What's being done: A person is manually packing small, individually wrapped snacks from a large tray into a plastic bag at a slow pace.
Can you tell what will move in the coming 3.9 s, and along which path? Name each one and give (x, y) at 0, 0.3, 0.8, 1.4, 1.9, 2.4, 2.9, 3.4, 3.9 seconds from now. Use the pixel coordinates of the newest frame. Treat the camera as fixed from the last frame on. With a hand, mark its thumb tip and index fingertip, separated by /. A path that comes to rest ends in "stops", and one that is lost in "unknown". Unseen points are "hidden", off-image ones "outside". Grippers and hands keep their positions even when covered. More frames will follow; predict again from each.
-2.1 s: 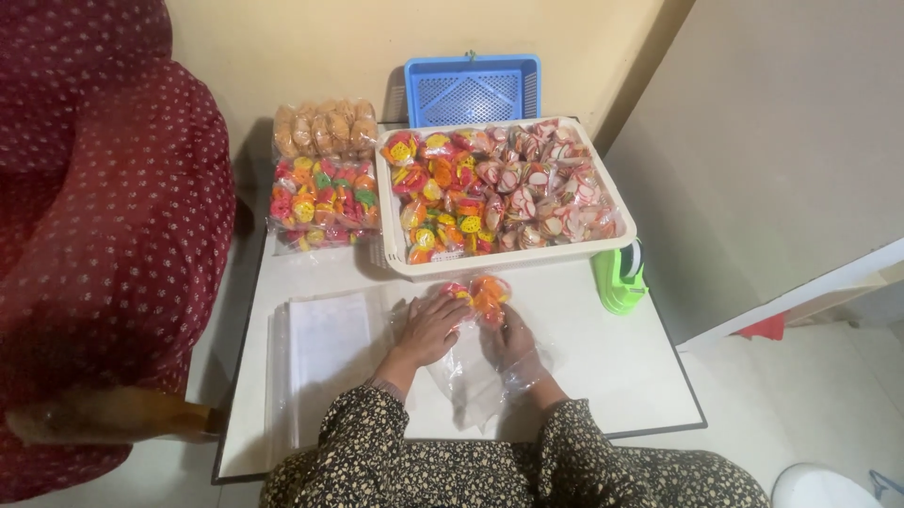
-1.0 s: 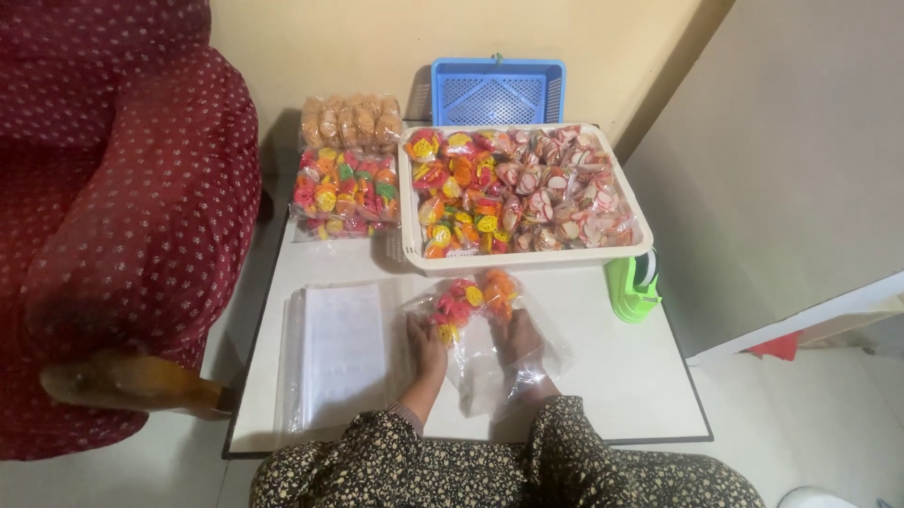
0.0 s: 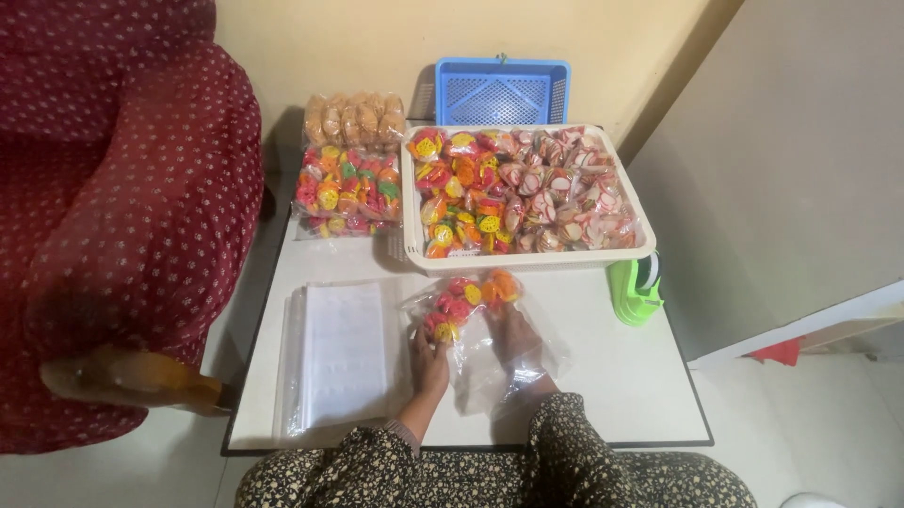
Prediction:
right hand: (477, 308)/(498, 301) (480, 311)/(500, 304) (488, 332)/(496, 309) (480, 338)/(493, 313) (498, 329)/(506, 312) (497, 325)/(506, 304) (489, 319)/(498, 317) (459, 347)/(460, 332) (452, 355)/(441, 343)

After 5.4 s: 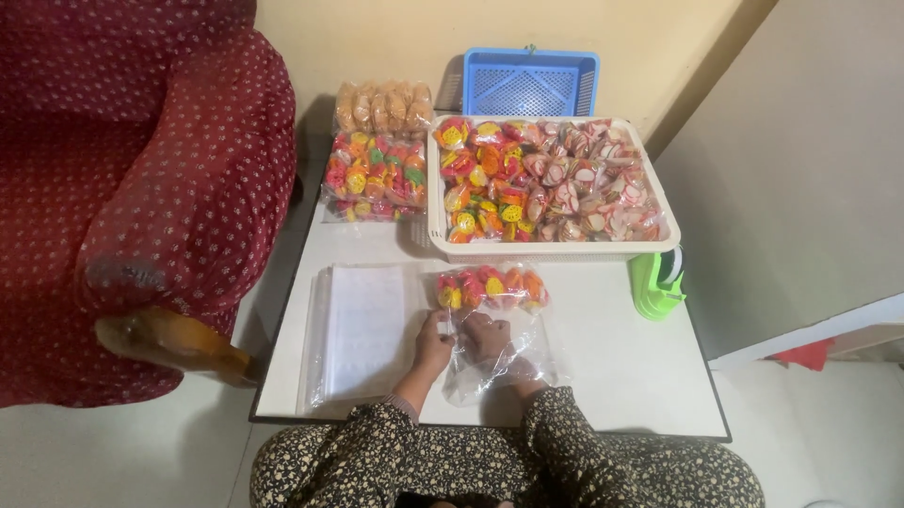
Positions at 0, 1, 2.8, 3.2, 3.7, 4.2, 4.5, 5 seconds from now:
right hand: (458, 341)/(460, 323) (468, 334)/(480, 297) (492, 324)/(490, 301) (508, 315)/(524, 292) (506, 324)/(514, 303) (507, 334)/(501, 323) (473, 389)/(472, 378) (509, 363)/(511, 332)

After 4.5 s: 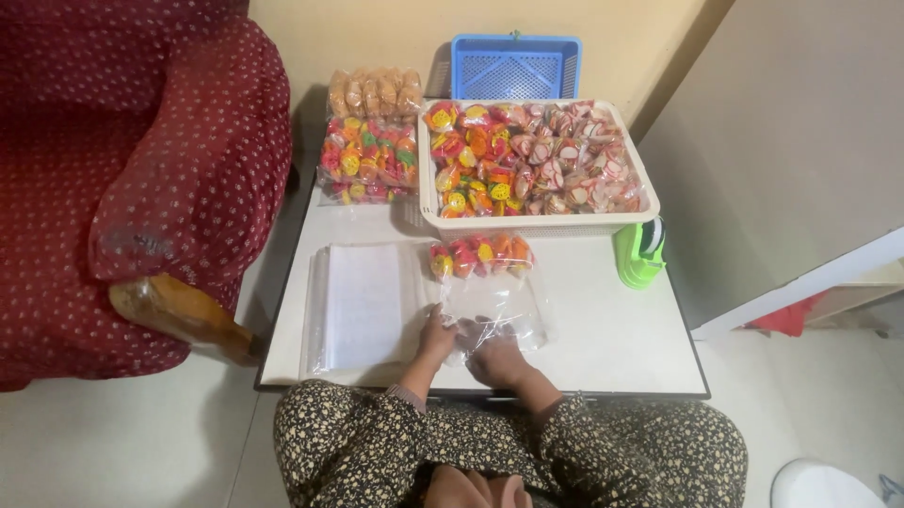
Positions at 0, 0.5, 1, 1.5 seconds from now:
left hand: (457, 327)/(440, 304) (450, 325)/(438, 309) (443, 312)/(426, 293) (414, 281)/(409, 265)
right hand: (463, 359)/(462, 351) (497, 335)/(499, 307) (486, 358)/(495, 338) (550, 318)/(541, 317)

